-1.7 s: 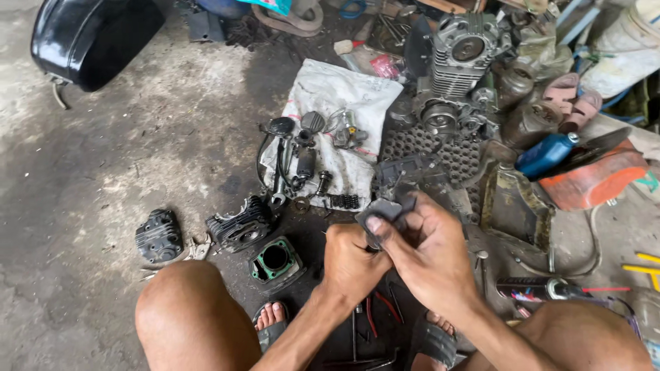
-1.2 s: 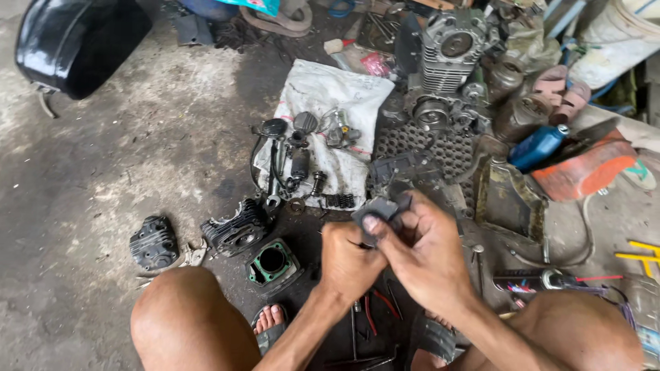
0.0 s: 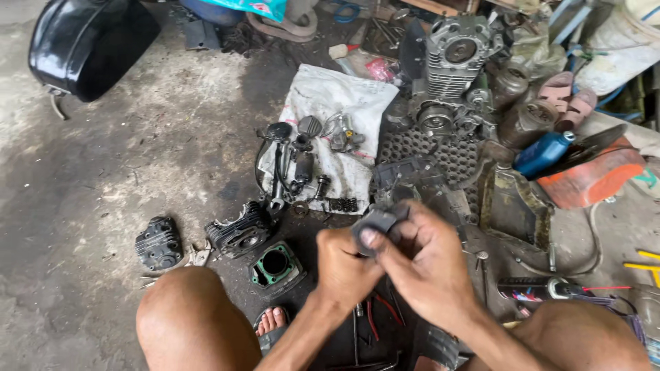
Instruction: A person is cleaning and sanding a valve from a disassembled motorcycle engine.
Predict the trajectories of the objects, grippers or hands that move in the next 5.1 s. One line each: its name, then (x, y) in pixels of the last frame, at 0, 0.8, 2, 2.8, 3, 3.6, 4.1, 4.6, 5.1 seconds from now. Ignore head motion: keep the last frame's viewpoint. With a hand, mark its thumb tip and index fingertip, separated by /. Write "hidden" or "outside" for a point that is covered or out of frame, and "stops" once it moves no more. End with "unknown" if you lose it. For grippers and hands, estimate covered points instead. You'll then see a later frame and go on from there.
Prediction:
metal engine valve: (363, 250) (356, 262) (362, 255) (367, 264) (353, 253) (366, 254) (367, 254) hidden hidden
folded piece of grey sandpaper: (376, 226) (381, 236) (376, 225) (381, 224) (390, 230) (376, 225) (377, 229) (367, 242) (372, 232)
left hand: (386, 242)/(363, 265) (378, 239)/(351, 269) (384, 237)/(370, 264) (384, 246)/(360, 277) (374, 237)/(359, 272) (378, 244)/(358, 274) (391, 242)/(378, 271) (381, 241)/(381, 266) (375, 242)/(366, 270)
right hand: (364, 236)/(371, 228) (385, 239)/(395, 240) (362, 249)/(367, 228) (366, 241)/(377, 221) (374, 244)/(383, 221) (367, 240)/(377, 221) (365, 250)/(370, 238) (361, 249)/(364, 231) (361, 243)/(373, 240)

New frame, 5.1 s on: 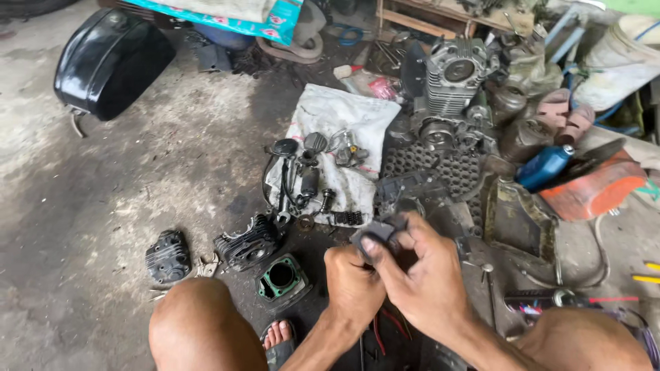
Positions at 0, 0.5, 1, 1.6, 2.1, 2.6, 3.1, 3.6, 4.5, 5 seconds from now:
metal engine valve: hidden hidden (366, 278) (358, 290) (360, 306) (360, 300) (363, 300) (368, 297) (378, 289) (377, 254)
folded piece of grey sandpaper: (375, 236) (371, 246) (436, 202) (404, 253) (399, 250) (401, 280) (399, 288) (397, 281) (396, 259) (418, 233)
left hand: (379, 248)/(370, 275) (379, 243)/(376, 267) (381, 245)/(357, 290) (369, 283)/(358, 301) (381, 273)/(356, 304) (380, 277)/(359, 302) (376, 282)/(361, 301) (382, 281)/(362, 300) (388, 273)/(364, 299) (374, 253)/(372, 258)
right hand: (366, 247)/(377, 244) (364, 252)/(369, 243) (426, 205)/(428, 201) (386, 298)/(389, 257) (381, 264)/(380, 250) (397, 301)/(396, 249) (396, 306)/(402, 259) (391, 292)/(396, 255) (385, 272)/(395, 255) (407, 243)/(415, 227)

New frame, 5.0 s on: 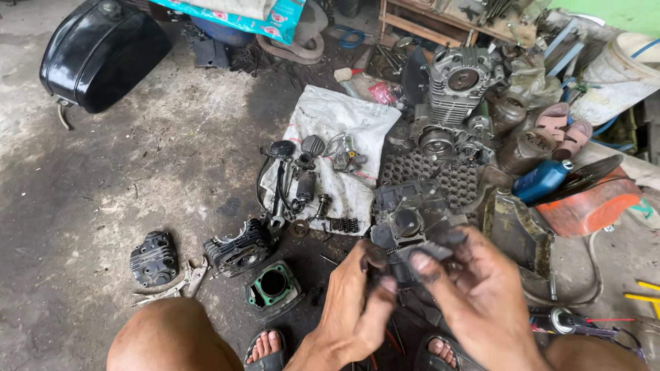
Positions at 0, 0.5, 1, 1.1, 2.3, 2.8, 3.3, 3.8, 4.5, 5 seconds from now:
metal engine valve: (386, 275) (384, 315) (382, 316) (385, 316) (380, 326) stops
folded piece of grey sandpaper: (429, 254) (409, 301) (406, 295) (408, 296) (405, 305) (410, 306) (404, 301) (399, 310) (402, 312) (403, 306)
left hand: (383, 274)/(380, 279) (374, 319)/(386, 310) (381, 319)/(393, 321) (383, 319)/(391, 317) (373, 328)/(383, 330) (369, 324)/(383, 331) (375, 325)/(387, 334) (372, 329)/(385, 334) (375, 325)/(389, 331) (374, 323)/(388, 333)
right hand: (417, 264)/(426, 246) (409, 307)/(412, 291) (404, 304)/(399, 289) (406, 304)/(400, 288) (392, 319)/(396, 300) (401, 317)/(401, 295) (393, 315)/(398, 311) (389, 322)/(393, 310) (392, 321)/(396, 302) (393, 317)/(399, 306)

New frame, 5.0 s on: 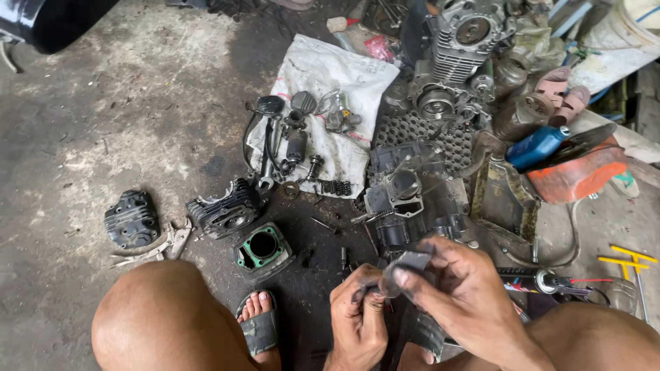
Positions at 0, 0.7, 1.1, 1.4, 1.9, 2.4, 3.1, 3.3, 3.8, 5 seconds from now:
right hand: (398, 276)/(403, 266) (395, 283)/(400, 275) (394, 281)/(399, 277) (394, 285)/(399, 275) (393, 279)/(400, 275) (392, 284)/(398, 277) (395, 275)/(405, 280) (391, 276)/(404, 277) (394, 274)/(409, 277) (389, 275)/(405, 281)

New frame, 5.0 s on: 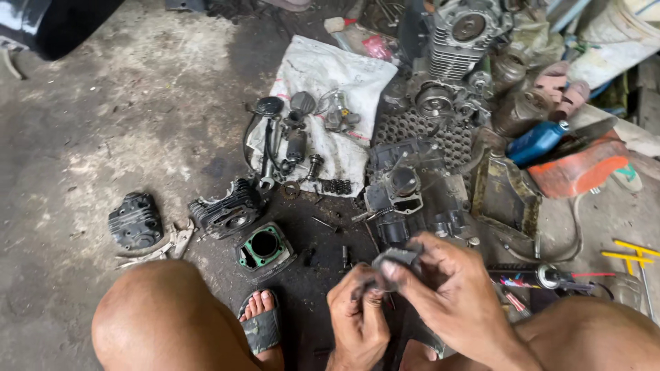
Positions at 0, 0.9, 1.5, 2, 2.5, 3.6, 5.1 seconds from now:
metal engine valve: (385, 281) (388, 284) (376, 269) (383, 295) (361, 292) (361, 281) (362, 285)
folded piece of grey sandpaper: (398, 260) (398, 260) (448, 228) (415, 282) (390, 287) (387, 273) (386, 273)
left hand: (376, 281)/(391, 287) (378, 281)/(390, 294) (370, 264)/(384, 272) (376, 292)/(387, 297) (358, 291)/(366, 297) (355, 280)/(366, 286) (357, 281)/(367, 288)
right hand: (385, 268)/(402, 274) (386, 276)/(398, 277) (430, 239)/(436, 236) (407, 291)/(405, 276) (380, 294)/(385, 292) (376, 280)/(382, 271) (375, 279)/(383, 274)

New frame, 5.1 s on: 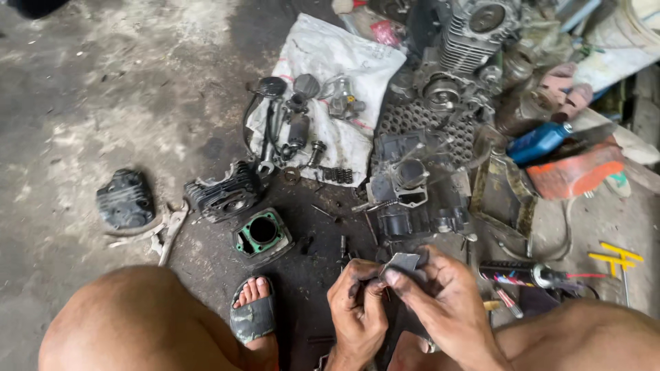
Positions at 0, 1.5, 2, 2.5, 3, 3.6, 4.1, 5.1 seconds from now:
metal engine valve: (384, 276) (386, 281) (391, 284) (385, 276) (395, 277) (393, 277) (390, 289) (382, 320)
folded piece of grey sandpaper: (404, 265) (405, 264) (406, 256) (405, 265) (414, 258) (411, 255) (420, 292) (428, 314)
left hand: (379, 273)/(388, 280) (381, 277)/(387, 288) (384, 277)/(387, 289) (380, 275)/(388, 283) (383, 275)/(389, 287) (378, 275)/(388, 286) (381, 280)/(388, 291) (380, 309)/(384, 312)
right hand: (393, 271)/(401, 266) (393, 271)/(398, 257) (392, 273)/(396, 259) (394, 272)/(398, 263) (397, 269)/(406, 262) (395, 267)/(403, 261) (432, 314)/(437, 306) (404, 322)/(401, 303)

